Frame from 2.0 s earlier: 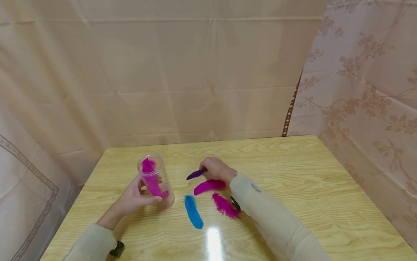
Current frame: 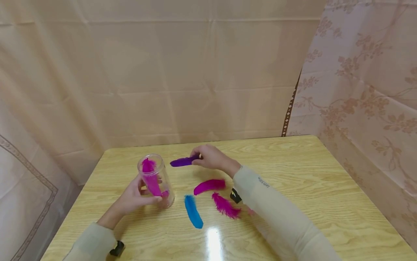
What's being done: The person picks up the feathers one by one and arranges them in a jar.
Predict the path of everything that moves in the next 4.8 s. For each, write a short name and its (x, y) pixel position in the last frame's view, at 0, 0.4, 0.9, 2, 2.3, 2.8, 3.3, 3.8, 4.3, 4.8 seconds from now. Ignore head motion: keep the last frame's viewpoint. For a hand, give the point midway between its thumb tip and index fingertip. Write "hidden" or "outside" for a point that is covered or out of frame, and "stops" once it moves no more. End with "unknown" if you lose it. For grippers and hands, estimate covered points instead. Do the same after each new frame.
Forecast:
purple feather: (184, 162) (180, 159) (178, 154) (167, 144) (163, 148) (159, 150) (157, 157) (160, 178) stops
right hand: (192, 162) (189, 158) (184, 153) (168, 142) (162, 144) (152, 145) (150, 149) (149, 150) (153, 150) (166, 149)

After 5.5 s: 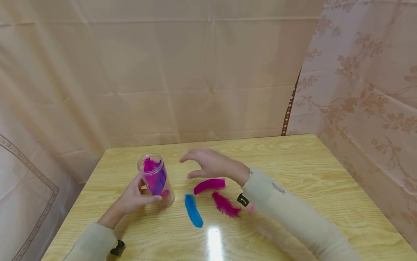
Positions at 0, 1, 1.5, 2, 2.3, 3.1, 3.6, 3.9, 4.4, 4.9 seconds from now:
right hand: (185, 170) (216, 184) stops

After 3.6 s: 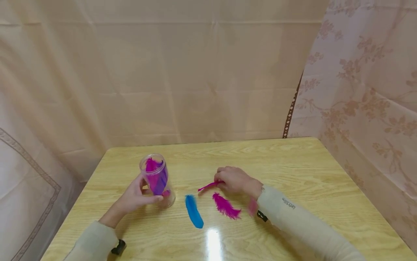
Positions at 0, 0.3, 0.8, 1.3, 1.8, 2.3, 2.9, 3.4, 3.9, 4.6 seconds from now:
smooth magenta feather: (210, 186) (211, 186) (210, 186) (211, 185) (208, 179) (203, 177) (196, 168) (189, 168) (184, 166) (179, 156)
right hand: (217, 186) (217, 185) (217, 185) (217, 184) (216, 180) (211, 175) (204, 167) (197, 166) (188, 161) (183, 148)

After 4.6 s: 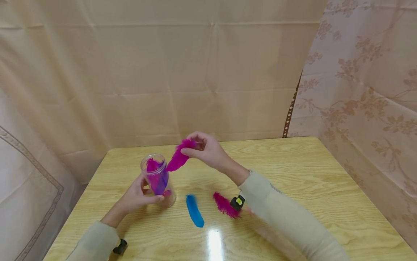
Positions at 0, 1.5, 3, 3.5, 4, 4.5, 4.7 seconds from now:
smooth magenta feather: (180, 156) (155, 155) (152, 160) (162, 178) stops
right hand: (184, 148) (152, 146) (146, 150) (148, 149) (159, 147) (176, 155) (181, 159)

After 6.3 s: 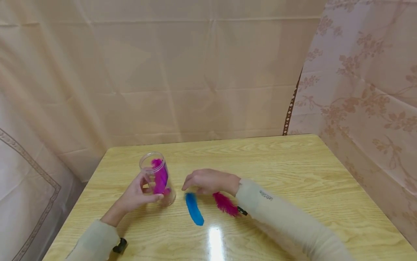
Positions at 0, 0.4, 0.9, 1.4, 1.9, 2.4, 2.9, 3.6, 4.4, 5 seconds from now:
blue feather: (194, 209) (194, 209) (194, 209) (194, 210) (194, 209) (194, 209) (195, 209) (184, 202) (179, 194) (173, 183)
right hand: (190, 193) (190, 199) (190, 202) (190, 202) (190, 201) (191, 201) (192, 200) (191, 197) (185, 189) (180, 179)

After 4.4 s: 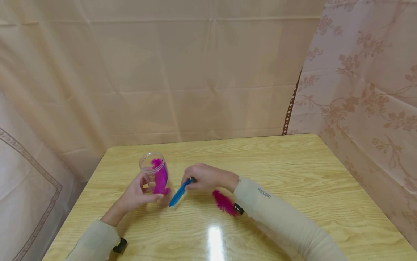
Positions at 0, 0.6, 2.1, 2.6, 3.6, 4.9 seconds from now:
blue feather: (179, 194) (172, 183) (170, 158) (165, 151) (156, 149) (151, 157)
right hand: (185, 189) (180, 179) (168, 154) (161, 142) (151, 138) (145, 146)

